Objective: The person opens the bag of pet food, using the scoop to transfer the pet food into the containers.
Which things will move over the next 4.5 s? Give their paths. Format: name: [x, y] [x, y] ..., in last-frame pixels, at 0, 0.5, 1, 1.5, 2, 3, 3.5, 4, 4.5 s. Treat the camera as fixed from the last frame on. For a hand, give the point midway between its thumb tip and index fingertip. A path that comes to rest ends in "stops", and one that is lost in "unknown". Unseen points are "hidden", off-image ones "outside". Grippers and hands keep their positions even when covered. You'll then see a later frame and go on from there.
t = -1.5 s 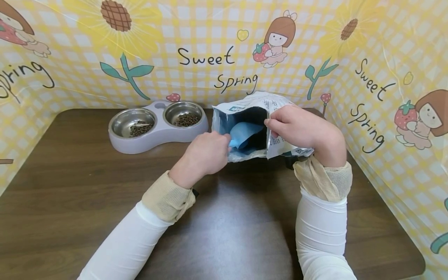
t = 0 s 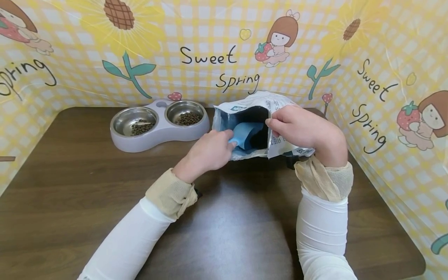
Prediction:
light blue plastic scoop: [244, 135] [243, 136] [244, 137] [241, 127] [238, 129] [219, 129] [205, 128] [194, 123] [173, 116]
left hand: [226, 145] [224, 143] [221, 142] [210, 132] [202, 131] [174, 129] [159, 128] [147, 125] [125, 122]

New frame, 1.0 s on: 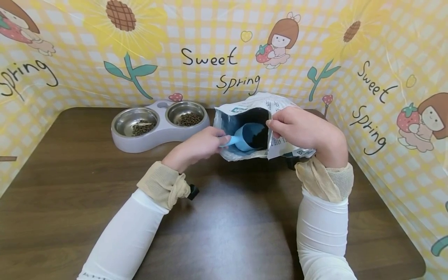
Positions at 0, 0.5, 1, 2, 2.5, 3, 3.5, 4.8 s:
light blue plastic scoop: [245, 138] [241, 128] [239, 130] [220, 130] [206, 128] [195, 124] [174, 117] [111, 117]
left hand: [222, 143] [211, 133] [202, 131] [175, 130] [161, 129] [148, 126] [127, 122] [80, 126]

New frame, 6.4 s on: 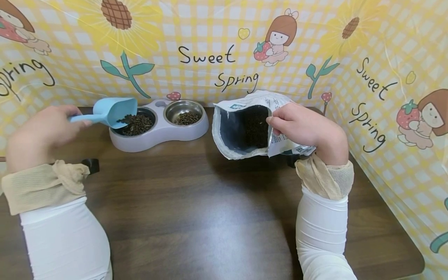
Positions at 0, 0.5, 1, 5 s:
light blue plastic scoop: [108, 113] [108, 108] [104, 106] [90, 123]
left hand: [80, 119] [77, 120] [74, 119] [59, 132]

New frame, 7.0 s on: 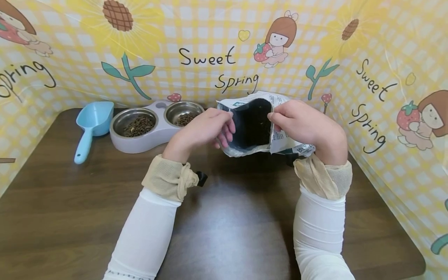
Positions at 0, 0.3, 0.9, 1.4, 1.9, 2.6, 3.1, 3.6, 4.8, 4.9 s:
teal and white pet food bag: [260, 126] [261, 126] [261, 123] [256, 116] [250, 114] stops
left hand: [226, 126] [215, 125] [216, 131] [211, 104] [207, 76] [209, 63] [222, 74] [237, 80] [256, 81] [257, 82]
right hand: [265, 124] [266, 123] [272, 112] [276, 92] [273, 79] [270, 83] [268, 87] [273, 93] stops

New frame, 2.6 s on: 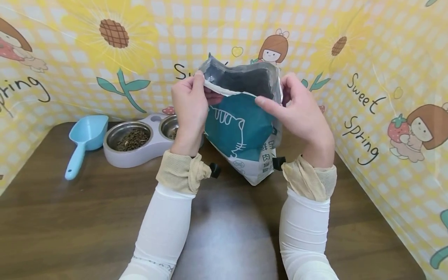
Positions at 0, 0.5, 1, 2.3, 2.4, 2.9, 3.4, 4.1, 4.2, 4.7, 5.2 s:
left hand: [203, 77] [216, 87] [230, 93] [249, 94] [250, 95] [252, 97] [253, 91] [253, 91] [249, 93] [243, 93] [245, 94]
right hand: [262, 96] [261, 100] [266, 107] [267, 107] [267, 108] [269, 112] [271, 114] [259, 108] stops

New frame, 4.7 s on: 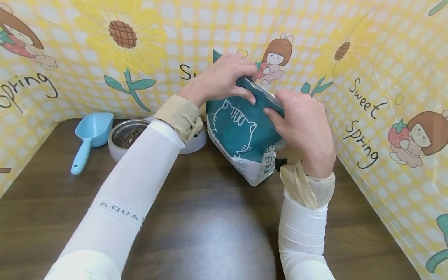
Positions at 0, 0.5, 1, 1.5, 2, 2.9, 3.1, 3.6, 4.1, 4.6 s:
left hand: [247, 95] [249, 96] [253, 90] [241, 87] [235, 83] [226, 75] [223, 72] [218, 70] [214, 68] [224, 72]

